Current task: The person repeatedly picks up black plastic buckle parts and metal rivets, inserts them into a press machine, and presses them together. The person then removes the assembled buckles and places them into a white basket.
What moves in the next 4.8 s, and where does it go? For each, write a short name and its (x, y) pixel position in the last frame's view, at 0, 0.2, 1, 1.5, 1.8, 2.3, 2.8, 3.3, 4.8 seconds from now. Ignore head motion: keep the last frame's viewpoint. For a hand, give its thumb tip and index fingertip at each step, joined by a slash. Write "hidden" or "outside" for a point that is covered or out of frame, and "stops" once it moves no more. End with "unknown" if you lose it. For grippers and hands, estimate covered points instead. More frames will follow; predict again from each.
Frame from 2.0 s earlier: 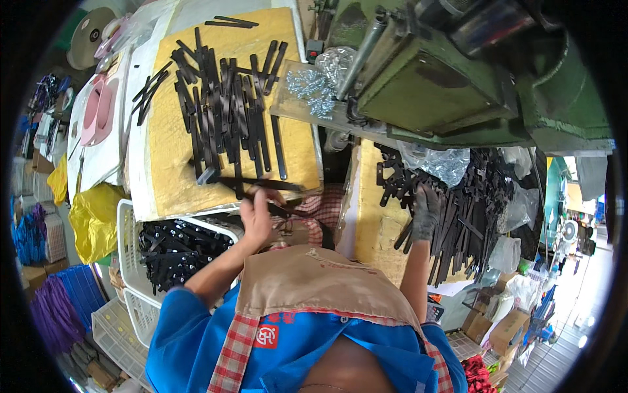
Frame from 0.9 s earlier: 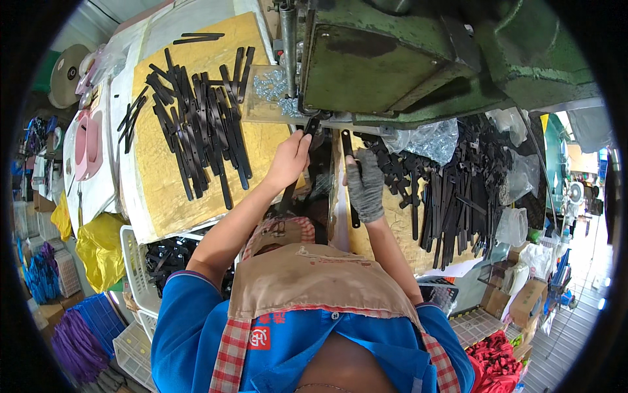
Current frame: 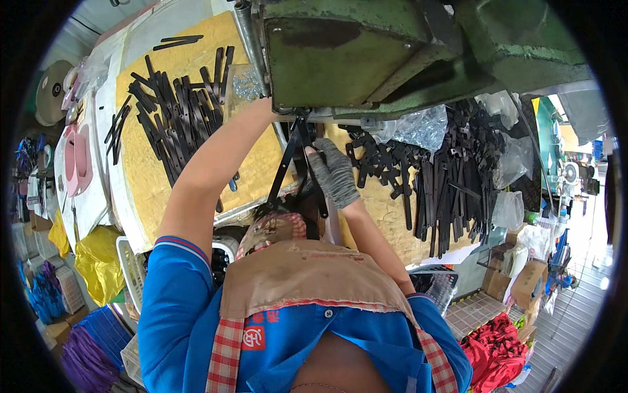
flat black metal strip: (313, 169) (306, 165) (306, 165) (306, 165) (306, 165) (302, 170) (297, 167) hidden hidden
small black metal bracket: hidden hidden (365, 147) (329, 135) (310, 120) (311, 123) (285, 115) hidden hidden
black metal strip with offset bend: (218, 201) (218, 201) (218, 201) (218, 201) (218, 201) (218, 201) (218, 201) (208, 184) (286, 169)
left hand: (304, 89)/(300, 86) (298, 94)/(295, 91) (279, 116)/(279, 105) (285, 117)/(281, 111) (293, 123)/(286, 122) (294, 159)/(291, 167) (282, 174)/(289, 185) (207, 160)/(196, 152) (315, 84)/(311, 80)
right hand: (311, 151)/(314, 149) (360, 154)/(371, 152) (364, 164)/(375, 149) (335, 128)/(337, 124) (309, 119)/(314, 125) (331, 114)/(322, 116) (386, 154)/(382, 146) (411, 181)/(416, 180) (346, 164)/(358, 155)

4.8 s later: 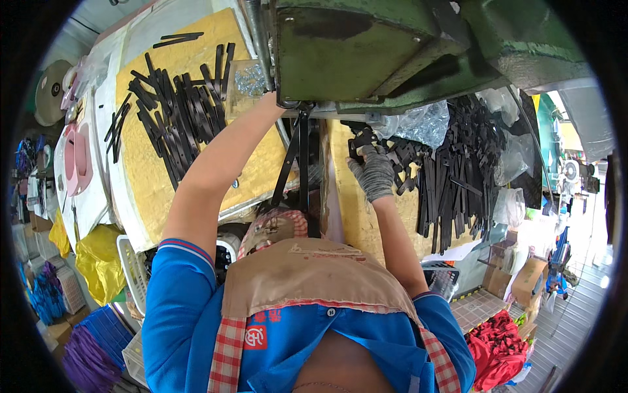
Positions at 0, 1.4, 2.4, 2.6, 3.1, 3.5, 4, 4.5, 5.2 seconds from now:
black metal strip with offset bend: (287, 162) (287, 162) (288, 163) (286, 164) (286, 164) (288, 166) (288, 172) (250, 180) (239, 190)
flat black metal strip: (304, 162) (304, 162) (297, 171) (299, 167) (300, 165) (301, 164) (304, 165) (267, 171) (254, 190)
small black metal bracket: (361, 143) (328, 120) (306, 127) (307, 119) (314, 119) (310, 111) (297, 103) (224, 119) (209, 134)
silver rivet: hidden hidden hidden (312, 126) (307, 116) (305, 117) (294, 114) (225, 132) (213, 144)
left hand: (318, 80)/(314, 76) (274, 108)/(273, 100) (290, 137)/(284, 149) (264, 125)/(268, 143) (291, 161)/(297, 166) (300, 171)/(306, 181) (306, 185)/(311, 183) (277, 186)/(282, 170) (227, 173)/(260, 188)
right hand: (348, 160)/(360, 151) (341, 115)/(335, 111) (298, 151)/(302, 143) (308, 134)/(315, 125) (311, 129)/(315, 129) (329, 115)/(325, 115) (380, 141)/(369, 139) (286, 194)/(287, 193) (267, 206)/(265, 215)

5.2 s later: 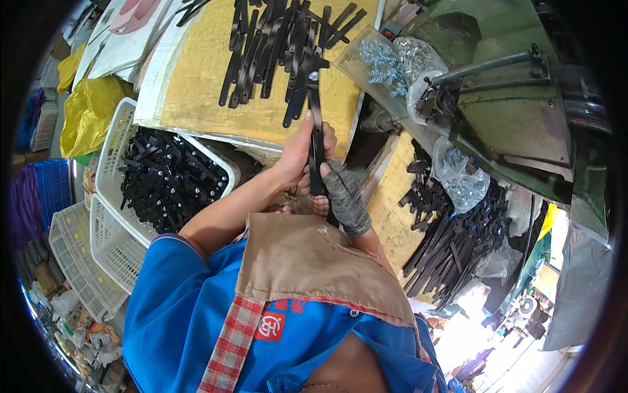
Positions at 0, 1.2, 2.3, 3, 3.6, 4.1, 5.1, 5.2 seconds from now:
black metal strip with offset bend: (316, 133) (313, 115) (282, 133) (331, 151) (374, 169) (409, 266) (415, 261) (406, 270)
flat black metal strip: (319, 142) (319, 131) (325, 129) (306, 162) (335, 232) (363, 292) (372, 285) (366, 290)
small black metal bracket: (318, 64) (286, 59) (293, 79) (283, 136) hidden hidden hidden hidden
silver rivet: (314, 76) (297, 72) (307, 89) hidden hidden hidden hidden hidden
left hand: (306, 110)/(324, 145) (304, 103)/(337, 133) (299, 143)/(285, 146) (269, 97)/(285, 115) (325, 225)/(334, 215) (373, 287)/(379, 282) (386, 287)/(389, 285) (382, 291)/(384, 289)
right hand: (322, 165)/(310, 171) (328, 163)/(310, 169) (336, 154)/(332, 163) (340, 186)/(344, 179) (347, 247)/(342, 254) (372, 298)/(359, 297) (370, 286)/(355, 284) (366, 287)/(353, 284)

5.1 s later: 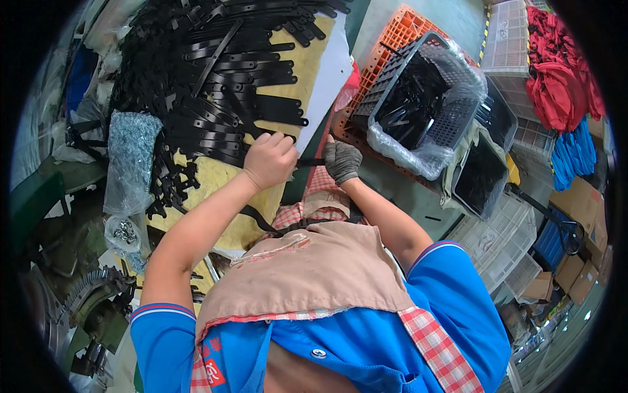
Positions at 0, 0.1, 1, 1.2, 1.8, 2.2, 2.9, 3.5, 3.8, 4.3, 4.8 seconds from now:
black metal strip with offset bend: (247, 126) (273, 120) (235, 120) (233, 117) (230, 116) (240, 109) (129, 71) (166, 176) (167, 205) (163, 217) (147, 199)
flat black metal strip: (309, 162) (322, 161) (305, 156) (305, 155) (304, 156) (306, 153) (210, 142) (181, 169) (178, 202) (175, 217) (171, 205)
small black metal bracket: hidden hidden hidden hidden hidden hidden (135, 127) (109, 145) (98, 181) (94, 196) (89, 194)
silver rivet: hidden hidden hidden hidden hidden hidden (146, 128) (120, 149) (109, 184) (106, 199) (99, 193)
left hand: (297, 156)/(290, 157) (307, 157)/(301, 158) (287, 154)/(277, 156) (285, 153)/(276, 156) (287, 154)/(278, 156) (289, 148)/(278, 151) (191, 134)/(209, 118) (140, 180)/(156, 150) (131, 201)/(150, 184) (116, 209)/(138, 206) (130, 202)/(162, 185)
right hand: (329, 139)/(333, 154) (334, 139)/(336, 153) (326, 128)/(329, 144) (326, 126)/(329, 141) (326, 126)/(328, 141) (324, 132)/(327, 139) (242, 163)/(237, 143) (194, 182)/(190, 170) (197, 215)/(199, 204) (194, 225)/(197, 218) (186, 206)/(208, 217)

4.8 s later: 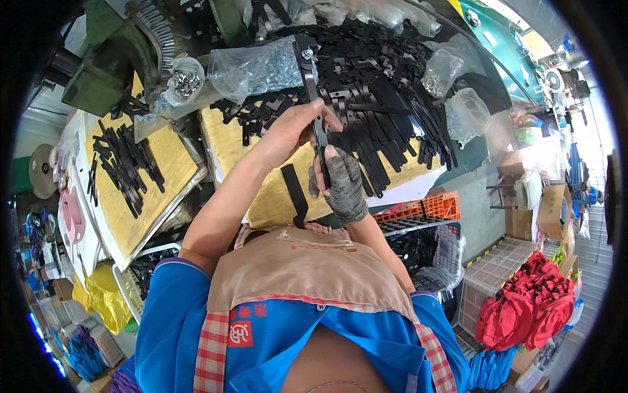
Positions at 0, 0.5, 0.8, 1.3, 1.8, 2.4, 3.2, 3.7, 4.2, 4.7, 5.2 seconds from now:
black metal strip with offset bend: (315, 108) (313, 100) (319, 101) (294, 122) (283, 124) (264, 158) (232, 142) (223, 149) (217, 150) (225, 151) (230, 153)
flat black metal strip: (320, 133) (321, 129) (322, 123) (325, 121) (358, 114) (366, 132) (328, 132) (312, 138) (306, 140) (318, 140) (323, 146)
small black metal bracket: (305, 42) (300, 33) (313, 36) (278, 54) (324, 79) (324, 165) (295, 141) (276, 149) (276, 150) (287, 152) (288, 154)
silver rivet: (307, 54) (300, 48) (313, 48) (278, 70) (314, 87) (314, 147) (280, 137) (262, 145) (261, 145) (271, 147) (274, 153)
left hand: (312, 91)/(332, 119) (321, 104)/(336, 118) (330, 137)/(334, 143) (308, 151)/(313, 150) (268, 157)/(269, 163) (240, 173)/(232, 174) (189, 146)/(202, 156) (258, 147)/(257, 165) (259, 149)/(261, 152) (231, 145)/(235, 160) (206, 145)/(217, 157)
right hand: (329, 147)/(314, 170) (326, 159)/(318, 174) (322, 159)/(317, 166) (353, 147)/(342, 148) (412, 138)/(391, 145) (426, 106)/(409, 124) (381, 114)/(363, 127) (365, 123)/(344, 131) (364, 124)/(342, 132) (383, 127)/(362, 131) (390, 138)/(371, 137)

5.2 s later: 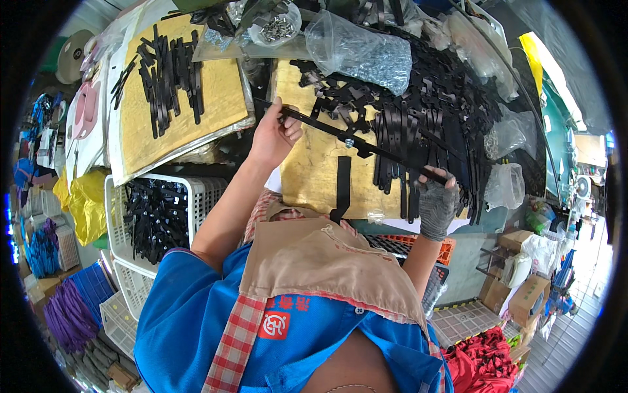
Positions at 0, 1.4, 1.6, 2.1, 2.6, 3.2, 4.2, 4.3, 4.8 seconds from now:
black metal strip with offset bend: (304, 120) (305, 141) (305, 138) (303, 136) (305, 134) (301, 137) (291, 126) (288, 124) (272, 134)
flat black metal strip: (399, 160) (394, 166) (393, 165) (396, 167) (400, 168) (377, 171) (359, 174) (356, 171) (328, 137)
small black metal bracket: (363, 150) (364, 148) (365, 146) (369, 147) (375, 147) (353, 160) (333, 155) (330, 153) (308, 113)
silver rivet: (349, 142) (346, 152) (346, 150) (349, 151) (354, 152) (341, 150) hidden hidden (294, 119)
left hand: (279, 99)/(285, 117) (253, 120)/(263, 131) (252, 117)/(262, 127) (246, 111)/(261, 122) (241, 107)/(265, 118) (252, 113)/(262, 121) (339, 168)/(330, 144) (340, 162)/(324, 144) (276, 149)/(268, 153)
right hand: (455, 182)/(437, 172) (435, 183)/(437, 170) (436, 183)/(437, 170) (436, 185)/(436, 173) (440, 187)/(439, 176) (408, 185)/(404, 176) (374, 186)/(374, 185) (370, 185)/(371, 182) (353, 153)/(352, 152)

